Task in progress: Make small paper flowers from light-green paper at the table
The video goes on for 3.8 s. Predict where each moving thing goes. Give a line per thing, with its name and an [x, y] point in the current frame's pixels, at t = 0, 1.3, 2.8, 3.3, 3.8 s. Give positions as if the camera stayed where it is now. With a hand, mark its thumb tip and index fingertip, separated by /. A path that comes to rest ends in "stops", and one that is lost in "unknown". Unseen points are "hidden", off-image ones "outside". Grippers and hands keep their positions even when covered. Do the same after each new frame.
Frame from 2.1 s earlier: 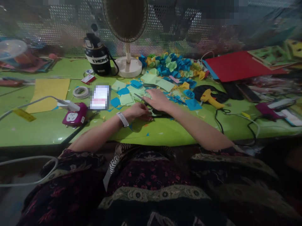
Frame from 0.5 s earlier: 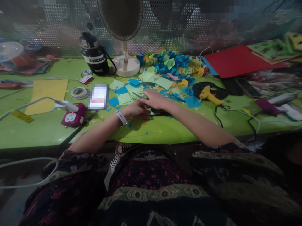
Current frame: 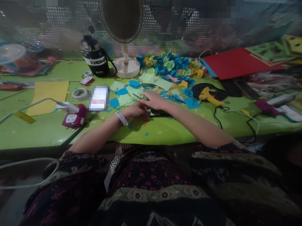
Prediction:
left hand: [151, 114]/[147, 110] [152, 114]/[146, 110] [176, 101]/[165, 107] [179, 101]/[165, 106] [147, 90]/[149, 87]

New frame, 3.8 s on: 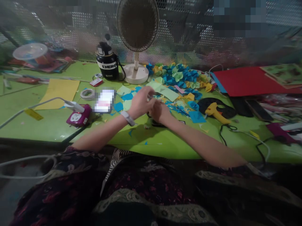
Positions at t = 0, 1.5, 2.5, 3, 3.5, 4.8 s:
black stapler: [158, 124] [162, 119] [164, 105] [174, 102] [184, 102] [190, 99]
folded light-green paper petal piece: [147, 126] [154, 122] [149, 123] stops
left hand: [152, 100]/[155, 96] [150, 122]/[150, 118] [162, 105]/[160, 99] [158, 108]/[157, 99] [155, 110]/[156, 100] [158, 103]/[158, 93]
right hand: [147, 108]/[148, 105] [152, 112]/[151, 111] [161, 97]/[161, 96] [188, 90]/[189, 83] [206, 96]/[208, 83] [235, 85]/[225, 85]

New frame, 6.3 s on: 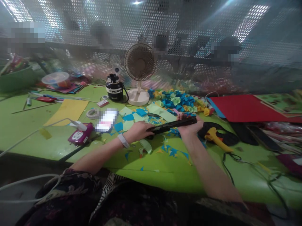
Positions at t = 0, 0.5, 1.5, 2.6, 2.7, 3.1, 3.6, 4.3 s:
black stapler: [172, 125] [166, 126] [154, 129] stops
small red and white staple box: [103, 103] [103, 103] [99, 104] [127, 98] [143, 109] [156, 119] [153, 122] [152, 126]
left hand: [153, 132]/[154, 126] [148, 123]/[150, 124] [117, 97]/[116, 96] [126, 104]/[125, 102] [140, 113]/[140, 107] [148, 123]/[152, 111] [147, 125]/[151, 118] [147, 127]/[148, 123]
right hand: [197, 116]/[192, 117] [185, 115]/[183, 117] [177, 119]/[175, 118] [168, 119]/[167, 119] [163, 118]/[163, 119] [160, 120]/[158, 119] [159, 124]/[158, 120] [152, 131]/[156, 124]

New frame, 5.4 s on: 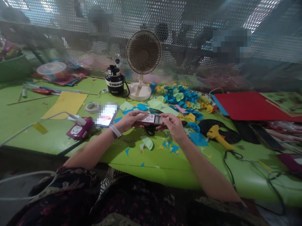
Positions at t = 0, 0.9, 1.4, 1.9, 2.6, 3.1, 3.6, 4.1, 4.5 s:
small red and white staple box: [149, 119] [146, 123] [147, 125] [147, 125] [146, 121] stops
strip of metal staples: hidden hidden hidden hidden hidden [158, 118] [160, 120] [177, 109] [176, 123]
left hand: [147, 115]/[147, 114] [151, 124]/[151, 119] [153, 125]/[152, 121] [152, 125]/[152, 121] [151, 122]/[151, 118] stops
right hand: [160, 117]/[159, 116] [155, 123]/[157, 121] [155, 126]/[156, 124] [160, 127]/[158, 123] [163, 120]/[158, 116] [166, 118]/[163, 116] [163, 121]/[162, 122] [177, 111]/[177, 111] [171, 112]/[171, 115]

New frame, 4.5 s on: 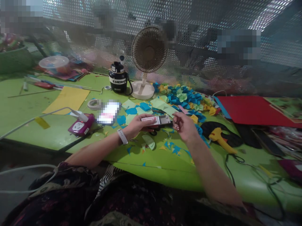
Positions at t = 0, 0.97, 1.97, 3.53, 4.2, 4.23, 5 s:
small red and white staple box: [151, 121] [153, 123] [156, 127] hidden [124, 96] stops
strip of metal staples: [179, 124] hidden hidden [164, 129] [161, 115] [161, 115] [157, 121]
right hand: [175, 112]/[174, 115] [158, 120]/[160, 121] [164, 118]/[150, 122] [162, 118]/[158, 124] [166, 115]/[164, 113] [165, 115]/[163, 114] [158, 123]/[154, 120]

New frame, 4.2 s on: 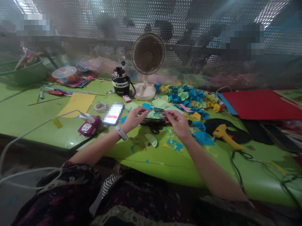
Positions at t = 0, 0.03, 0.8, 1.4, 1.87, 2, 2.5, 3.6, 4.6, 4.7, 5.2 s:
strip of metal staples: [161, 114] [161, 113] [158, 120] [149, 112] [149, 114] [149, 115] [148, 119] [148, 119] [148, 120] hidden hidden
left hand: [150, 112]/[148, 113] [150, 113]/[148, 113] [125, 159]/[143, 140] [148, 114]/[144, 118] [148, 114]/[145, 118] [148, 114]/[146, 118] [146, 123]/[145, 120] stops
right hand: [166, 113]/[164, 112] [165, 114]/[164, 113] [159, 121]/[156, 119] [150, 117]/[148, 104] [150, 116]/[148, 114] [151, 115]/[149, 114] [151, 118]/[149, 119] [150, 119]/[149, 119] [150, 120]/[148, 119] [150, 120]/[147, 118] [178, 122]/[171, 118]

